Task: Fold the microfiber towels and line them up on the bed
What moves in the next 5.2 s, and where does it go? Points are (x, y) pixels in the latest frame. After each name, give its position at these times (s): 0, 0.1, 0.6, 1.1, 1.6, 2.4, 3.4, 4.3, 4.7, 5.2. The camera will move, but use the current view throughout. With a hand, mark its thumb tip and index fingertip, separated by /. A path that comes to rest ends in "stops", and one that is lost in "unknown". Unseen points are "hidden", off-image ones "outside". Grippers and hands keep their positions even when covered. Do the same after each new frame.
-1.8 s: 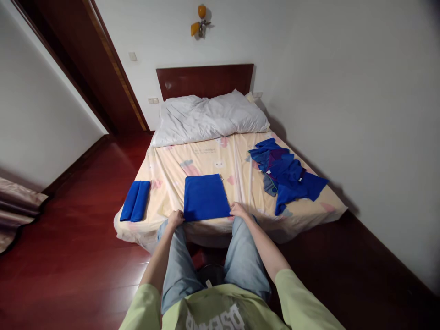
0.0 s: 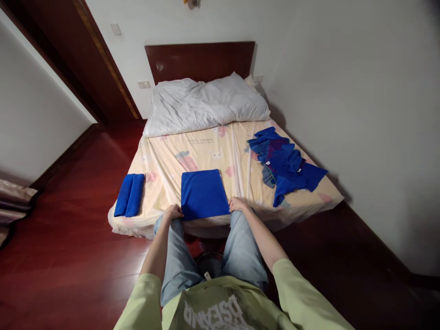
left hand: (182, 216)/(181, 215) (183, 214)/(181, 214) (186, 189)/(184, 192) (183, 175)/(179, 172) (193, 203)/(191, 197) (189, 200)/(189, 197) (189, 200)/(189, 196) (186, 217)/(192, 210) (182, 202)/(184, 201) (182, 201)/(183, 200)
right hand: (230, 213)/(229, 206) (228, 213)/(229, 207) (220, 196)/(226, 198) (223, 193)/(227, 200) (222, 193)/(227, 199) (216, 173)/(216, 173) (213, 202)/(215, 192) (226, 210)/(222, 208) (227, 197)/(225, 196) (223, 198)/(224, 193)

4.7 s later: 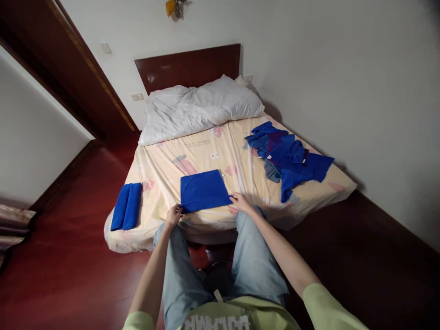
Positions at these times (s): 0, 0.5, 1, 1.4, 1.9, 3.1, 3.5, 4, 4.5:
blue microfiber towel: (204, 191) (204, 192) (205, 193) (205, 194) (205, 194) (204, 194) (204, 194) (205, 199) (205, 199)
left hand: (181, 208)/(184, 207) (182, 207)/(183, 206) (183, 209)/(183, 206) (182, 210)/(183, 208) (182, 211)/(183, 206) (181, 218)/(189, 211) (182, 210)/(185, 207) stops
right hand: (229, 198)/(227, 197) (225, 199)/(226, 194) (230, 199)/(230, 199) (230, 199)/(230, 200) (230, 200)/(229, 196) (232, 207)/(224, 203) (229, 201)/(225, 199) stops

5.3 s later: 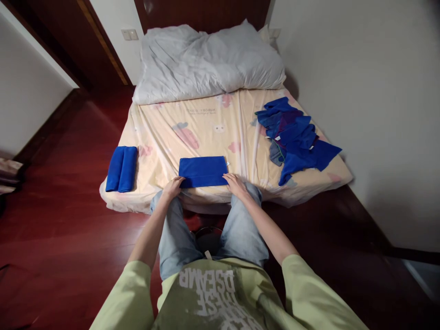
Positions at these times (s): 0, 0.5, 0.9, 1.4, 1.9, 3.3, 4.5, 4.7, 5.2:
blue microfiber towel: (203, 171) (204, 170) (204, 177) (204, 178) (203, 177) (204, 177) (179, 168) (147, 169) (141, 169)
left hand: (178, 189)/(187, 179) (179, 179)/(181, 173) (179, 179)/(181, 177) (179, 181)/(181, 179) (179, 181)/(183, 177) (180, 176)/(180, 173) (160, 188)/(166, 181) (140, 197)/(145, 188) (147, 200)/(144, 190)
right hand: (229, 184)/(221, 177) (229, 175)/(226, 172) (227, 178)/(226, 175) (227, 179)/(225, 175) (229, 181)/(222, 176) (227, 177)/(226, 172) (202, 155)/(198, 153) (161, 147)/(158, 148) (178, 171)/(170, 166)

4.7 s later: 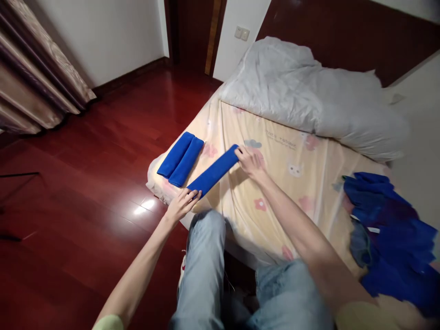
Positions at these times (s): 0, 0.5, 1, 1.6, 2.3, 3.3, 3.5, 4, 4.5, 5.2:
blue microfiber towel: (392, 280) (392, 280) (392, 280) (392, 280) (439, 292) (269, 257) (255, 253) (255, 257) (263, 285) (256, 293)
left hand: (192, 200)/(202, 194) (198, 210)/(202, 196) (232, 260)/(226, 232) (241, 262)/(232, 232) (238, 259)/(231, 230) (242, 270)/(243, 274) (236, 257)/(236, 267) (237, 268)/(239, 268) (276, 329)/(270, 302) (225, 260)/(218, 262)
right hand: (240, 158)/(234, 155) (242, 193)/(235, 182) (314, 294)/(305, 279) (341, 291)/(349, 288) (427, 293)/(436, 287) (249, 313)/(252, 302) (271, 296)/(278, 282) (276, 292)/(271, 285) outside outside

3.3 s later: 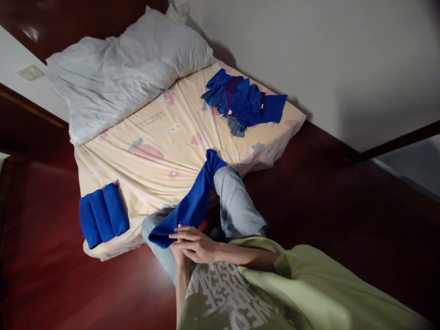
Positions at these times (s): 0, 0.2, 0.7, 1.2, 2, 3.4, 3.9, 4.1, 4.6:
blue microfiber towel: (192, 204) (190, 209) (190, 212) (189, 225) (160, 245) (167, 228) (177, 194) (174, 190) (187, 190)
left hand: (179, 232)/(181, 233) (170, 231)/(172, 236) (166, 239)/(168, 237) (191, 240)/(184, 233) (116, 262)/(119, 266) outside (18, 279)/(33, 270) (2, 286)/(25, 268) (25, 265)/(43, 252)
right hand: (183, 249)/(171, 248) (202, 221)/(193, 214) (202, 216)/(195, 218) (187, 241)/(193, 241) (204, 244)/(210, 244) (232, 157)/(232, 157) (250, 123)/(253, 120) (256, 117)/(258, 116) (269, 108)/(269, 108)

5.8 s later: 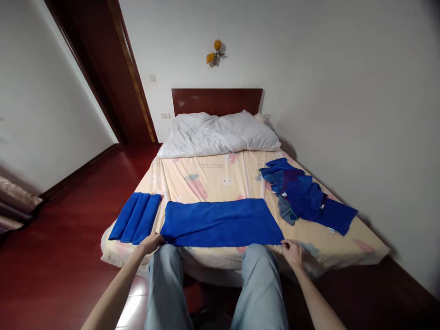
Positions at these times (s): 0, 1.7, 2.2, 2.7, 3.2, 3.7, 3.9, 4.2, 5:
left hand: (161, 246)/(165, 247) (175, 201)/(174, 197) (176, 195)/(173, 195) unknown
right hand: (283, 244)/(281, 245) (273, 208)/(269, 204) unknown

